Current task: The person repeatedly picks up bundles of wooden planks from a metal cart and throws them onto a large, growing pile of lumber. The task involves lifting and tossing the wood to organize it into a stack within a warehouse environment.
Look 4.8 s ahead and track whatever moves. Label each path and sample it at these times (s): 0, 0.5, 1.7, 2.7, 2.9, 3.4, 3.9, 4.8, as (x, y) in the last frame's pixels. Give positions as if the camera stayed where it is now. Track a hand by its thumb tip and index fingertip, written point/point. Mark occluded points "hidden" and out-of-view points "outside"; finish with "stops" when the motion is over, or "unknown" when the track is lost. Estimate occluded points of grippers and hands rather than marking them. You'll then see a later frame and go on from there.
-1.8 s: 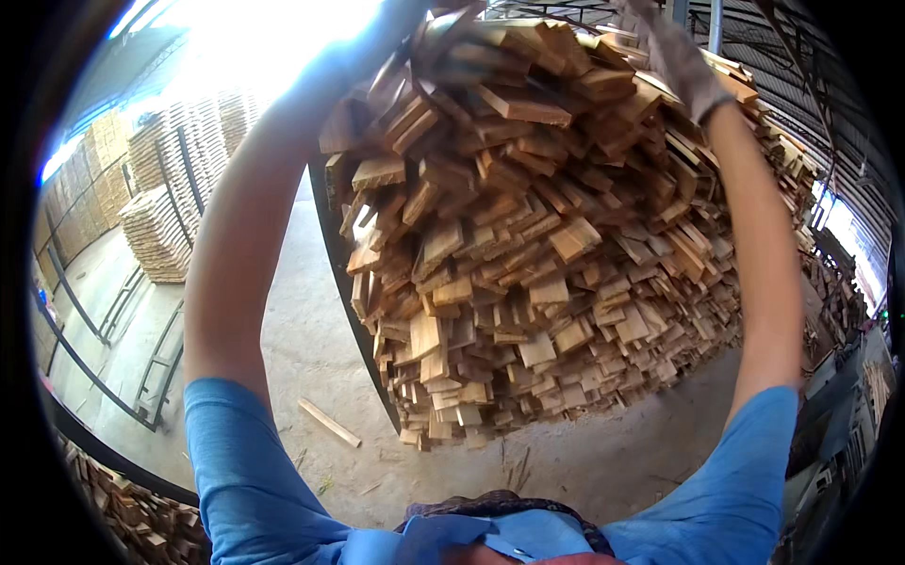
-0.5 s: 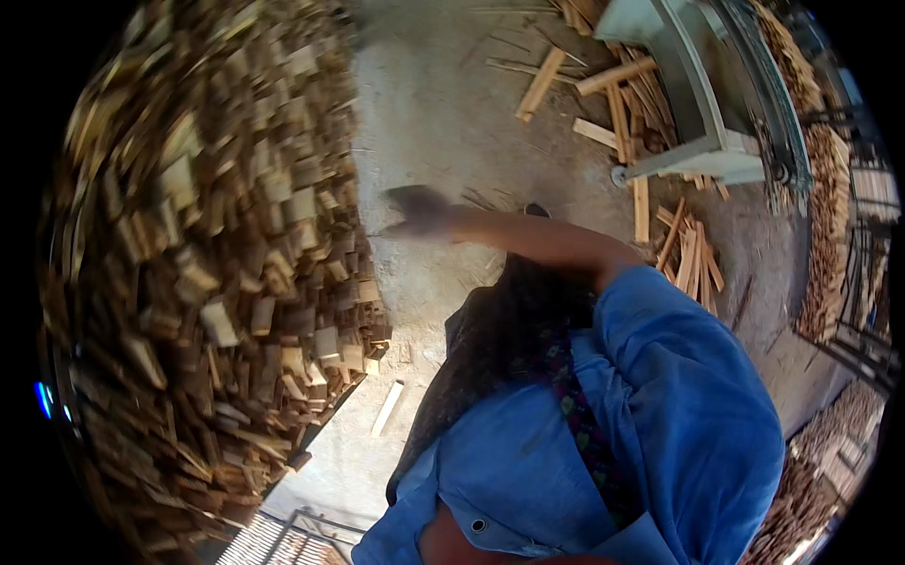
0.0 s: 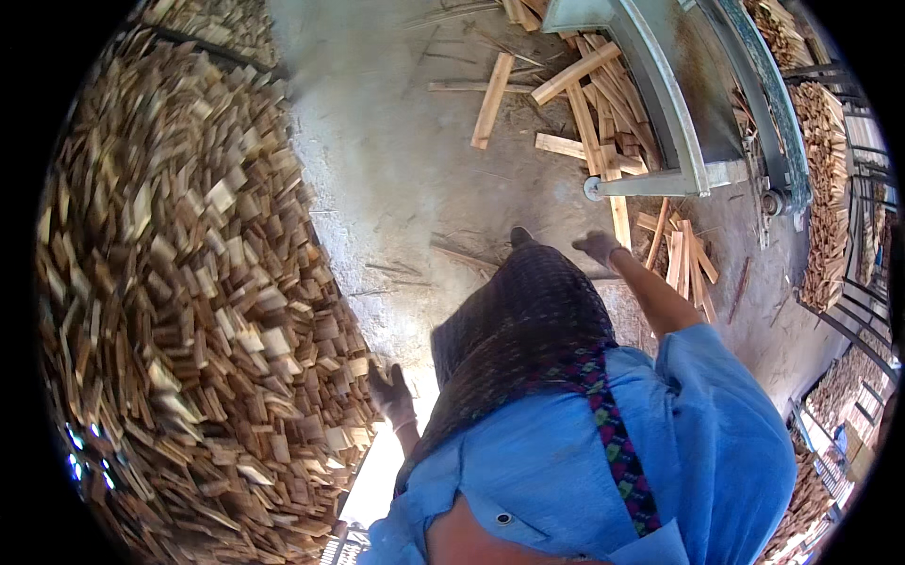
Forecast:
bundle of pale wooden planks: (491, 99) (491, 99) (507, 111) (526, 113) stops
left hand: (397, 365)/(375, 358) (405, 229)/(391, 223) (517, 125)/(498, 111) (605, 130)/(600, 128) (609, 134)/(605, 135) (539, 108)/(537, 110) (586, 128)/(578, 119) (548, 133)/(534, 108)
right hand: (582, 247)/(587, 243) (590, 188)/(588, 184) (558, 110)/(565, 114) (652, 135)/(672, 136) (641, 136)/(663, 134) (551, 95)/(567, 101) (609, 109)/(634, 108) (604, 170)/(602, 150)

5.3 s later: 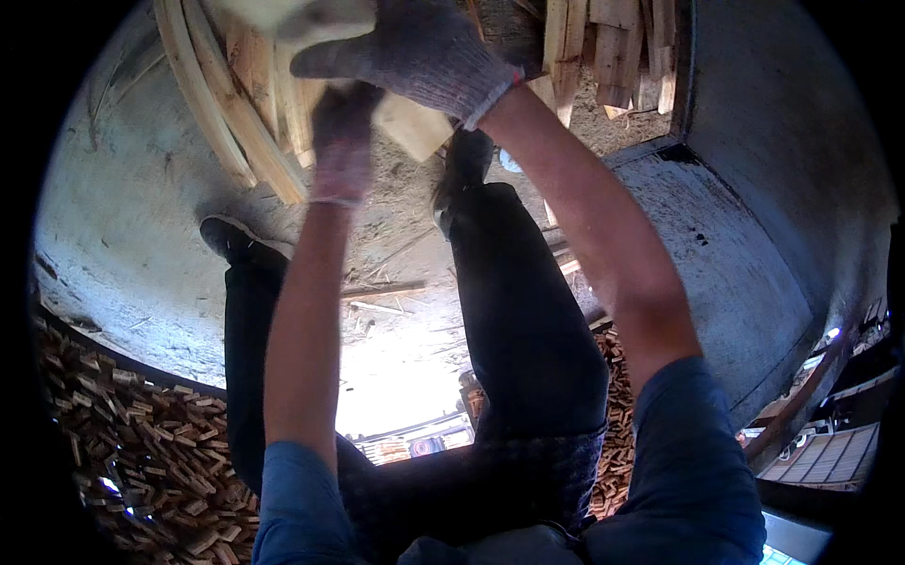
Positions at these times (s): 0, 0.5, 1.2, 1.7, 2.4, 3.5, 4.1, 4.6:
bundle of wooden planks: (611, 56) (611, 56) (626, 22) (602, 30) (628, 35) (386, 13) (429, 36) (394, 44)
left hand: (386, 81)/(373, 65) (281, 125)/(227, 113) (478, 94)/(447, 66) (575, 63)/(556, 57) outside (472, 32)/(428, 29) (430, 24)/outside (530, 95)/(513, 71)
right hand: (339, 46)/outside (525, 107)/(573, 94) outside outside outside (644, 37)/(655, 40) (460, 97)/(480, 76) outside

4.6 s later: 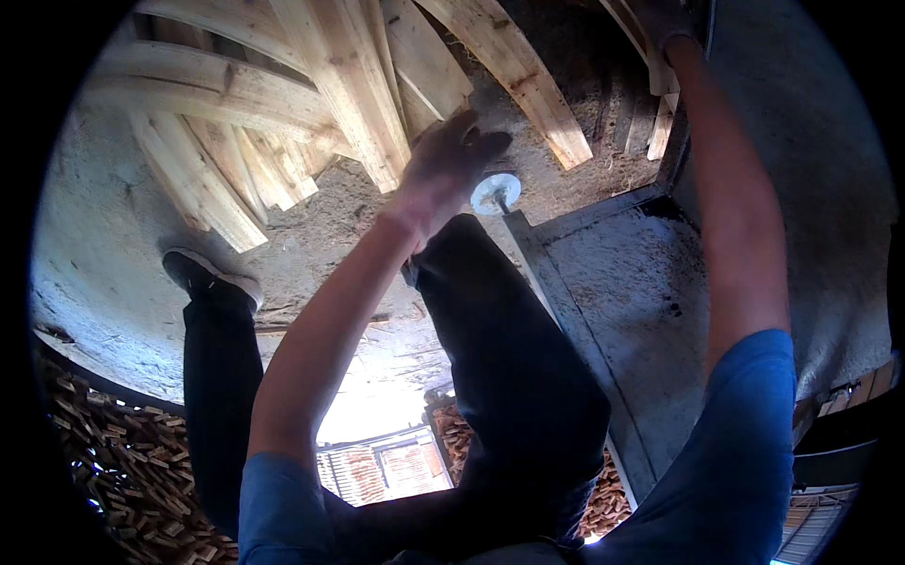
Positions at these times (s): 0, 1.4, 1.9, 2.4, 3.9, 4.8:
bundle of wooden planks: (353, 78) (353, 78) (336, 100) (330, 121) (318, 346) outside
left hand: (504, 147)/(489, 113) (115, 140)/(114, 136) (273, 128)/(197, 134) (318, 146)/(233, 120) (298, 416)/(299, 365) outside
right hand: outside (481, 3)/outside (408, 78)/(413, 53) (403, 85)/(407, 77) (336, 377)/(347, 326) outside

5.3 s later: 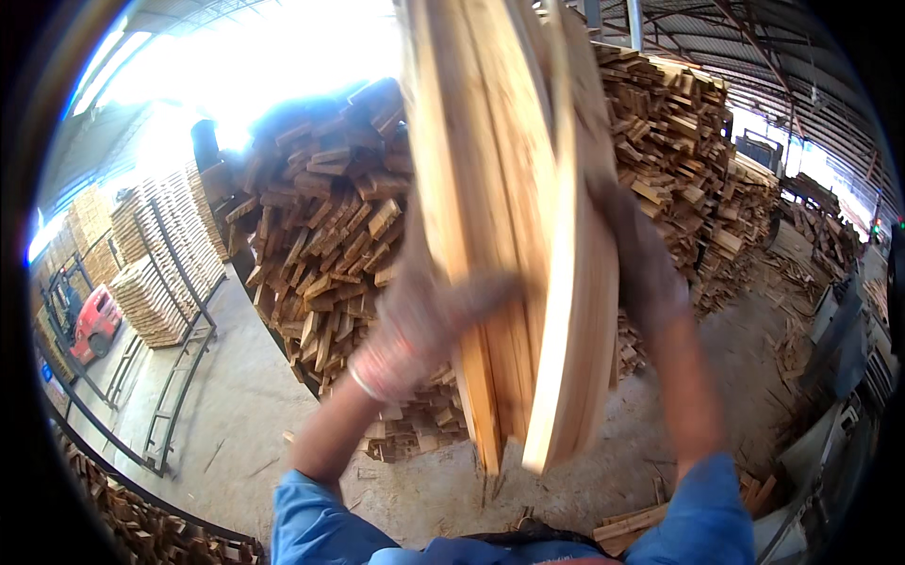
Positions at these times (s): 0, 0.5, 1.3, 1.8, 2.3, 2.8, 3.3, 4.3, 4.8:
bundle of wooden planks: (516, 226) (453, 47) (448, 52) hidden hidden hidden hidden hidden hidden
left hand: (536, 285)/(449, 197) (395, 46)/(399, 5) (414, 77)/(414, 50) (441, 158)/(447, 126) (548, 522)/(550, 503) (604, 514)/(602, 507) (640, 497)/(640, 492) (641, 520)/(632, 523) (639, 519)/(629, 523)
right hand: (591, 231)/(577, 187) (496, 35)/(511, 23) (418, 68)/(445, 49) outside outside outside outside (651, 533)/(651, 537) (648, 527)/(639, 537)

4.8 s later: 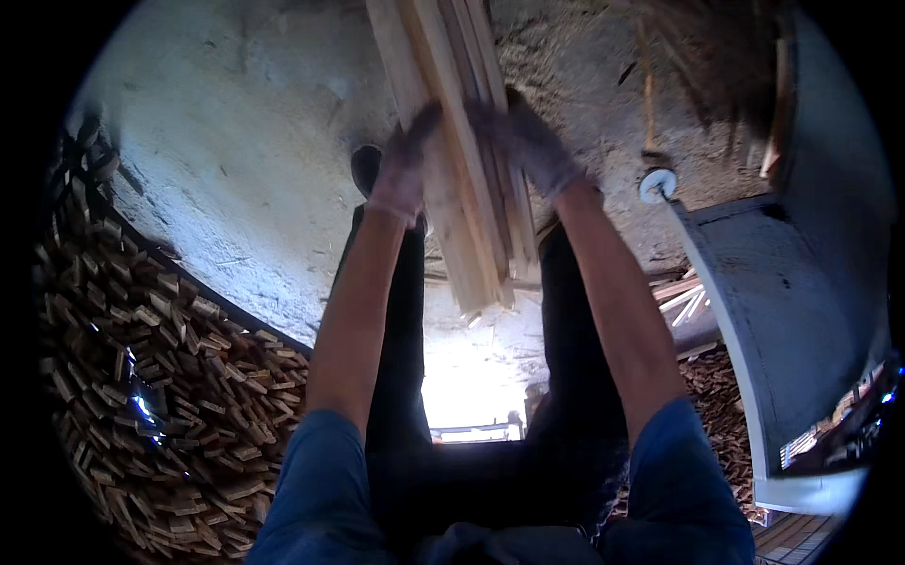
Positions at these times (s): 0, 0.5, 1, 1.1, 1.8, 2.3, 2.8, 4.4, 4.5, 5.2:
left hand: (421, 118)/(430, 114) (361, 426)/(344, 341) unknown
right hand: (459, 112)/(485, 91) (385, 519)/(497, 362) unknown

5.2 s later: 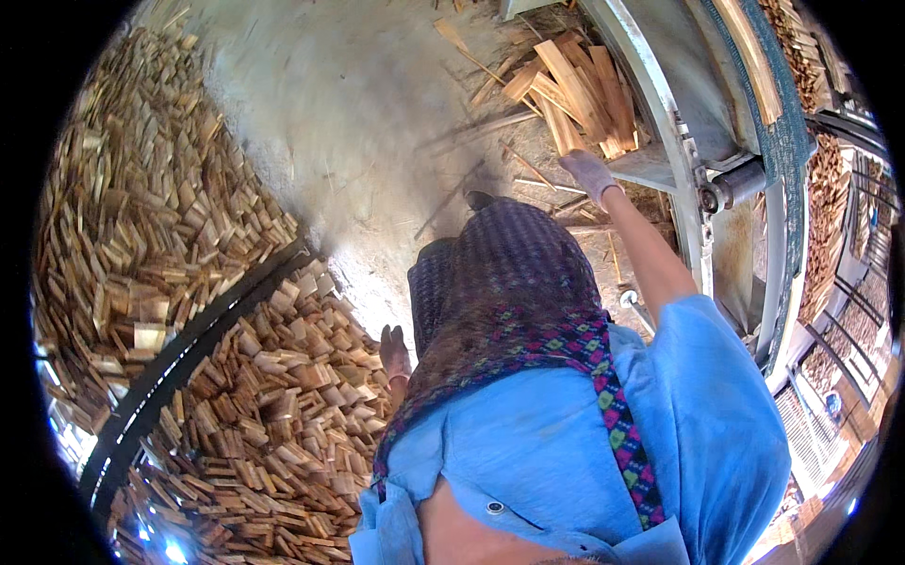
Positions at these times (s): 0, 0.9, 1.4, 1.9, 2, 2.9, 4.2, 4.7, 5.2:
bundle of wide wooden offcuts: (577, 96) (577, 96) (576, 114) (573, 118) (578, 124) (568, 119) (533, 132) (525, 139) (500, 149)
left hand: (397, 334)/(385, 326) (472, 179)/(460, 173) (523, 93)/(509, 71) (551, 142)/(543, 139) (554, 129)/(548, 128) (548, 111)/(544, 116) (510, 124)/(514, 129) (501, 118)/(503, 122) (471, 142)/(482, 142)
right hand: (556, 167)/(561, 160) (551, 158)/(571, 145) (577, 107)/(601, 98) (594, 105)/(615, 95) (622, 103)/(638, 98) (584, 115)/(600, 107) (554, 118)/(555, 119) (529, 102)/(526, 110) (504, 133)/(504, 130)

